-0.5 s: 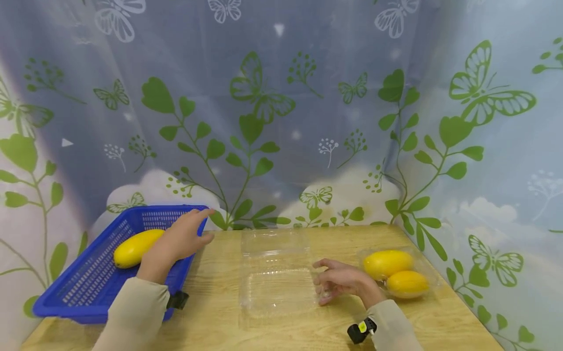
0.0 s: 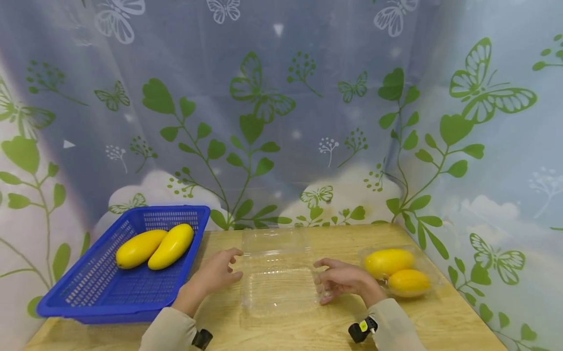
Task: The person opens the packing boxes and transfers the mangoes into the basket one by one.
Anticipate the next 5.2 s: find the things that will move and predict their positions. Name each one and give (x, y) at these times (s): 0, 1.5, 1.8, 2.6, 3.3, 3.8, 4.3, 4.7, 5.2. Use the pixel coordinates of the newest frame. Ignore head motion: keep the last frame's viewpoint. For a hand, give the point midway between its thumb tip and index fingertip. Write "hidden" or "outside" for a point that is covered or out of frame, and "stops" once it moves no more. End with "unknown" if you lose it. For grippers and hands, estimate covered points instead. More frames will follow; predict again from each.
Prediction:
empty clear plastic clamshell box: (280, 278) (252, 275) (247, 275) (245, 275) (239, 275) stops
left hand: (245, 260) (220, 266) (218, 266) (214, 264) (272, 245) (326, 254) (350, 256) (362, 262) (358, 262)
right hand: (313, 267) (287, 266) (284, 269) (277, 267) (331, 251) (392, 243) (419, 249) (419, 257) (410, 259)

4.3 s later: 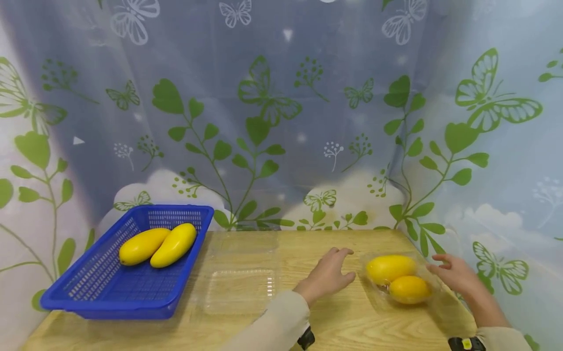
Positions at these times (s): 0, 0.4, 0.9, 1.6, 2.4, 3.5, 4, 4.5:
clear plastic mango packing box: (401, 279) (400, 279) (392, 280) (367, 275) (335, 272) (326, 272) stops
small orange-yellow mango: (410, 289) (410, 288) (401, 290) (375, 285) (341, 281) (333, 280) stops
large yellow mango: (391, 268) (390, 268) (383, 269) (361, 264) (330, 261) (320, 261) stops
left hand: (352, 260) (365, 267) (360, 266) (335, 263) (304, 259) (308, 264) stops
right hand: (422, 256) (421, 263) (413, 265) (389, 261) (356, 257) (338, 262) stops

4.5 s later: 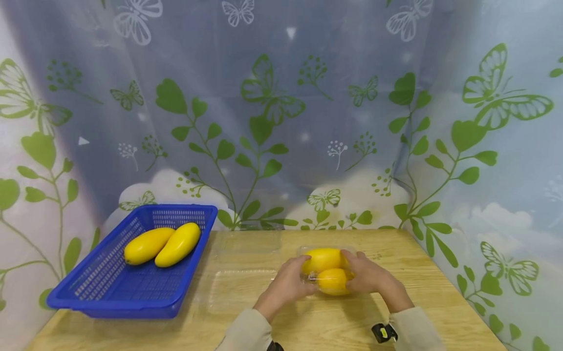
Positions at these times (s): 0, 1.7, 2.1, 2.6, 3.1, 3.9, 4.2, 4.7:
right hand: (341, 262) (341, 267) (342, 266) (343, 268) (345, 264) (357, 258) (354, 260) (352, 259)

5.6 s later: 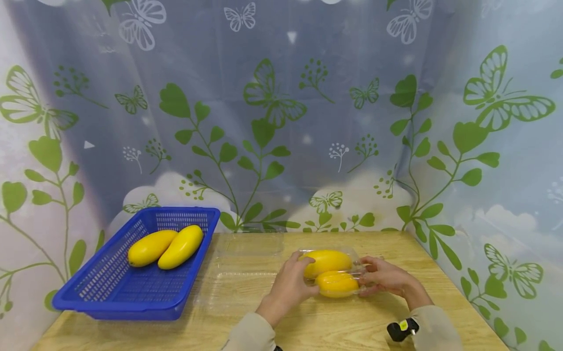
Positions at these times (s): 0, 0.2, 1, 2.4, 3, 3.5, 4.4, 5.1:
left hand: (315, 269) (316, 269) (317, 269) (306, 245) (317, 258) (329, 272) (332, 282) (335, 279)

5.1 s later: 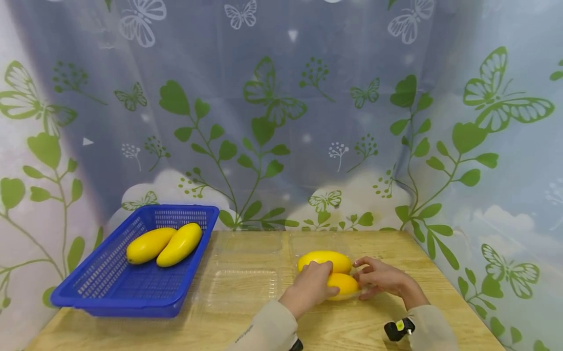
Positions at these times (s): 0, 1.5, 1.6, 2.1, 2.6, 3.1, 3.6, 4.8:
small orange-yellow mango: (339, 285) (340, 282) (340, 281) (339, 281) (339, 281) (338, 279) (330, 280) (314, 273)
left hand: (333, 278) (340, 274) (340, 274) (342, 273) (342, 274) (340, 271) (331, 271) (315, 264)

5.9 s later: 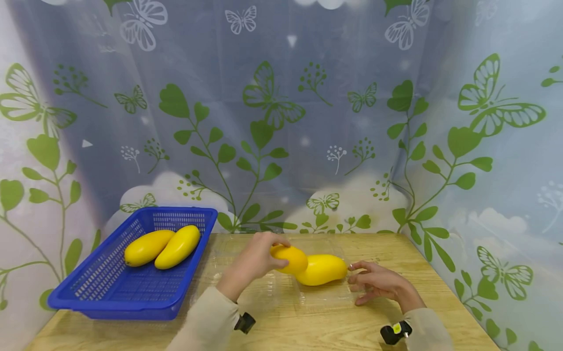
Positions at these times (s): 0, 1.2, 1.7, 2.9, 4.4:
small orange-yellow mango: (289, 259) (261, 247) (250, 245) (232, 240) (193, 242)
left hand: (290, 251) (263, 240) (253, 237) (235, 233) (199, 235)

